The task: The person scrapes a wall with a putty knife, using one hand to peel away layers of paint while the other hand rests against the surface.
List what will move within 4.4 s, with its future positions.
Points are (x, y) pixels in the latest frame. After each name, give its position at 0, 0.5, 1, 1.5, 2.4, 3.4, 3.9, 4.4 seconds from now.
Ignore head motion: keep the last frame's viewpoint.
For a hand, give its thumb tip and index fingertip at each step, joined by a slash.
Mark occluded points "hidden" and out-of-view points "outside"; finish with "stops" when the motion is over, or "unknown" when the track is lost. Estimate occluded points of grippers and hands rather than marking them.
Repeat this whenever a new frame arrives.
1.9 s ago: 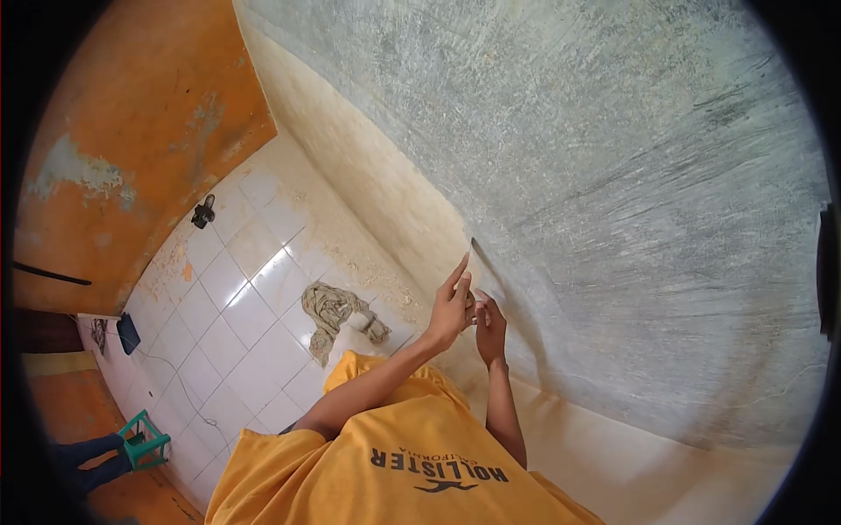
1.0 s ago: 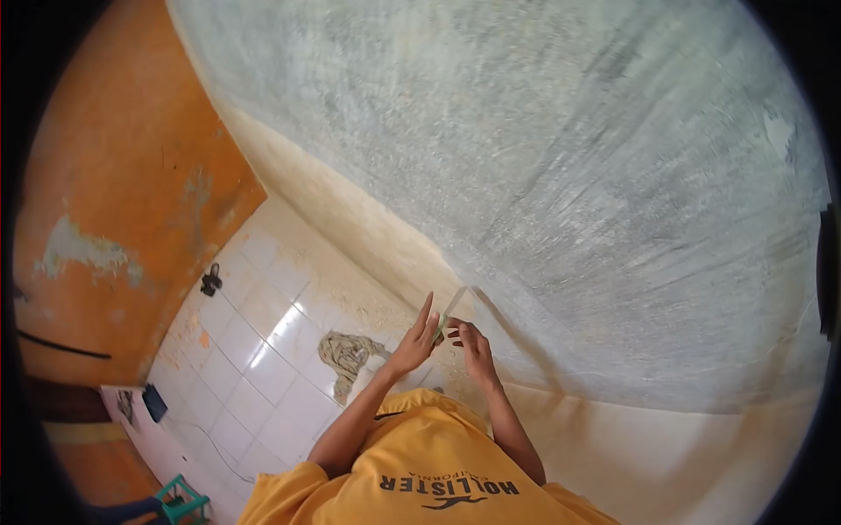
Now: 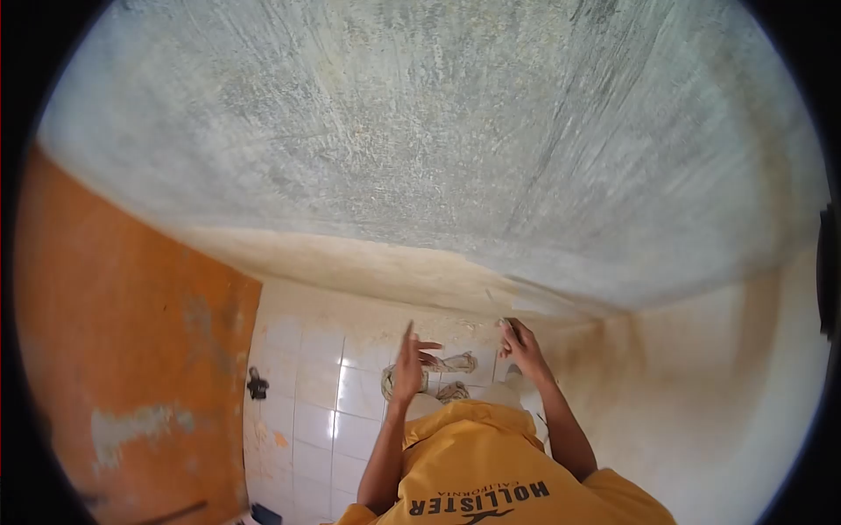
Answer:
putty knife with green handle: (502, 315) (469, 327) (451, 289) (422, 279) (419, 273) (440, 284) (441, 282) (436, 278)
left hand: (410, 338)/(409, 322) (334, 319)/(348, 306) (309, 309)/(324, 296) (300, 284)/(314, 271) (321, 267)/(290, 227) (370, 243)/(321, 220) stops
right hand: (503, 327)/(494, 330) (461, 342)/(469, 326) (441, 283)/(445, 279) (415, 275)/(416, 274) (416, 276)/(416, 265) (439, 283)/(426, 280) stops

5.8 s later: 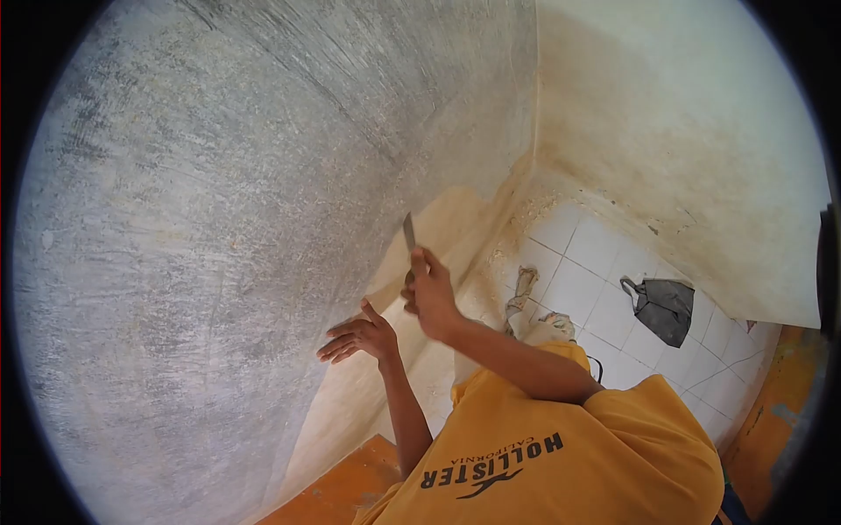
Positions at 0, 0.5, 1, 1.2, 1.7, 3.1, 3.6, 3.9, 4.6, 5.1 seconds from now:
putty knife with green handle: (413, 248) (411, 254) (414, 252) (420, 245) (417, 246) (426, 237) (416, 246) (417, 246) (424, 238) (418, 245)
right hand: (414, 250)/(405, 261) (413, 257)/(405, 260) (414, 256)/(406, 261) (421, 244)/(413, 249) (417, 249)/(409, 250) (420, 238)/(412, 248) (416, 244)/(406, 250) (417, 245)/(408, 252) (425, 239)/(415, 244) (418, 247)/(409, 253)

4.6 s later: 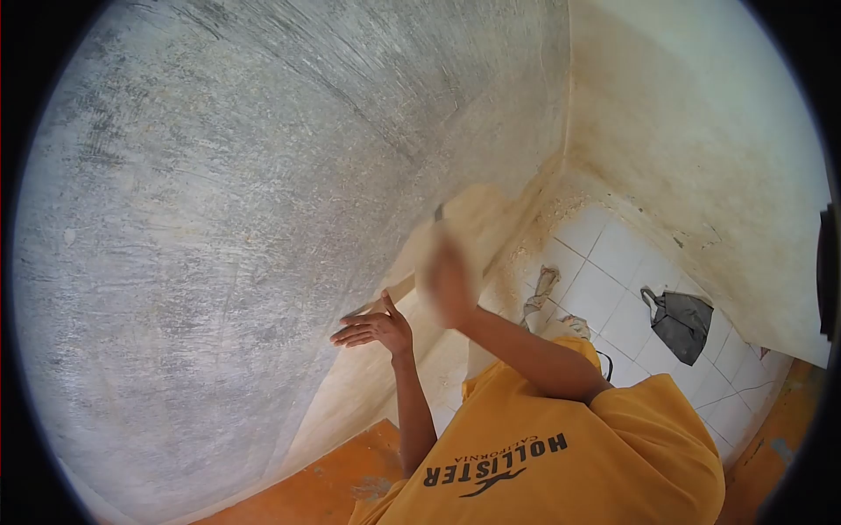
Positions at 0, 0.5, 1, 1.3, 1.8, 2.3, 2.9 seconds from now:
putty knife with green handle: (440, 236) (433, 244) (431, 248) (424, 255) (440, 241) (449, 235) (459, 223)
right hand: (440, 238)/(431, 242) (432, 246)/(424, 251) (436, 249)/(427, 254) (426, 256)/(417, 257) (441, 245)/(429, 244) (450, 236)/(438, 240) (460, 223)/(452, 225)

